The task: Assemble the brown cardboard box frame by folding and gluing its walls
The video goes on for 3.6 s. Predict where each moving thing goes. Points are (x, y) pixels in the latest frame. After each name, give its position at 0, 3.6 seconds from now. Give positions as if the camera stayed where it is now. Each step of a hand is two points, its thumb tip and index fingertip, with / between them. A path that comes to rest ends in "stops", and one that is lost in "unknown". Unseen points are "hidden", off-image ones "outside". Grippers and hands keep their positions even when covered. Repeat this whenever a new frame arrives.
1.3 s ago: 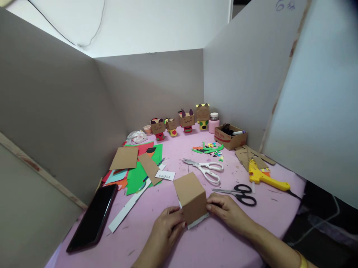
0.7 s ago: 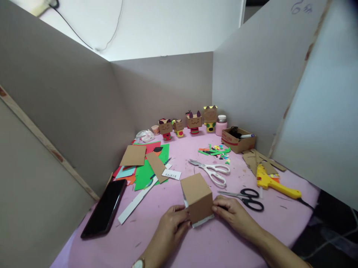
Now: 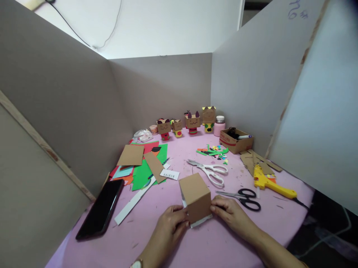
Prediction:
brown cardboard box frame: (196, 199) (200, 220)
left hand: (188, 221)/(194, 227) (188, 231)/(178, 196)
right hand: (210, 206)/(212, 216) (224, 244)/(219, 195)

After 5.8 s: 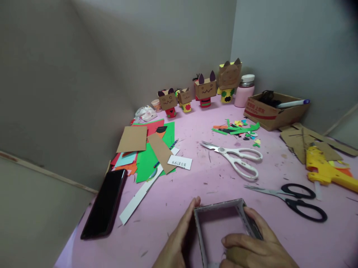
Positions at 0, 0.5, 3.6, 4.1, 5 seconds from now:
brown cardboard box frame: (225, 235) (223, 231) hidden (235, 232) (229, 232)
left hand: outside/(196, 200) (208, 252)/(197, 201) unknown

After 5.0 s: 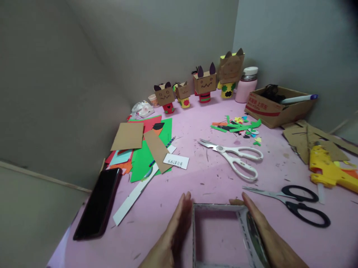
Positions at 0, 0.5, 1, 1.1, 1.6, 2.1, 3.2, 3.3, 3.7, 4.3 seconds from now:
brown cardboard box frame: (225, 238) (223, 240) (224, 238) (222, 236) (222, 235) (221, 230) (225, 242) (226, 245) (226, 246) outside
left hand: (196, 266)/(186, 197) (156, 234)/(181, 191) (175, 220)/(192, 190) (176, 220)/(191, 191) (179, 218)/(189, 192) (183, 201)/(194, 181) (187, 201)/(195, 185) (186, 203)/(196, 185) (188, 211)/(195, 189) (175, 221)/(187, 199)
right hand: (240, 247)/(246, 201) (246, 228)/(254, 199) (240, 227)/(239, 189) (241, 227)/(240, 188) (258, 222)/(237, 183) (250, 215)/(230, 180) (253, 204)/(228, 180) (254, 204)/(229, 182) (257, 213)/(230, 185) (281, 256)/(226, 184)

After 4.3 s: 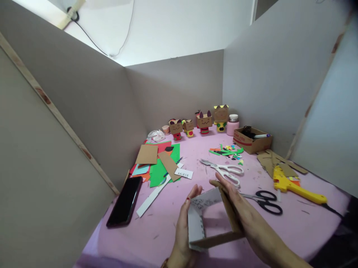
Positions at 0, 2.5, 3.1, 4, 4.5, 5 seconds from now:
left hand: (188, 197)/(195, 187) (195, 210)/(194, 207) (180, 198)/(191, 189) (184, 201)/(193, 193) (184, 201)/(194, 193) (179, 202)/(191, 192)
right hand: (229, 185)/(216, 176) (266, 221)/(254, 224) (235, 198)/(220, 187) (234, 196)/(220, 187) (231, 197)/(219, 188) (259, 242)/(248, 229)

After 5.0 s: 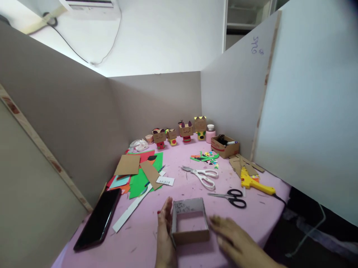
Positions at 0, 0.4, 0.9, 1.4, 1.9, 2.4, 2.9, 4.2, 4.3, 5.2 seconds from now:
left hand: (158, 209)/(170, 199) (159, 209)/(170, 199) (160, 209)/(170, 201) (162, 210)/(172, 201) (163, 209)/(173, 201) (160, 210)/(167, 198) (164, 211)/(173, 198) (168, 212)/(164, 202) stops
right hand: (225, 234)/(219, 225) (220, 237)/(212, 220) (213, 228)/(211, 234) (219, 224)/(218, 232) (222, 245)/(232, 264) (216, 208)/(210, 196) (207, 205)/(202, 196) (214, 230)/(211, 235) stops

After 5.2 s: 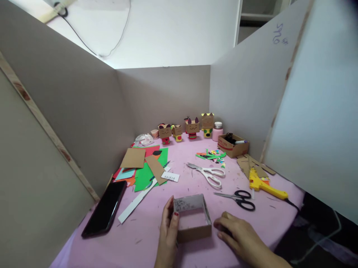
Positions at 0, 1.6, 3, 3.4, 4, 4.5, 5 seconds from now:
brown cardboard box frame: (192, 218) (207, 215) (209, 230) (229, 227) (210, 230) (202, 228) (204, 229)
left hand: (174, 209)/(173, 198) (180, 212)/(178, 203) unknown
right hand: (221, 230)/(218, 232) (218, 226)/(229, 205) (214, 229)/(212, 237) (210, 231)/(211, 243) (245, 246)/(231, 206) (215, 258)/(208, 201) (215, 254)/(210, 203)

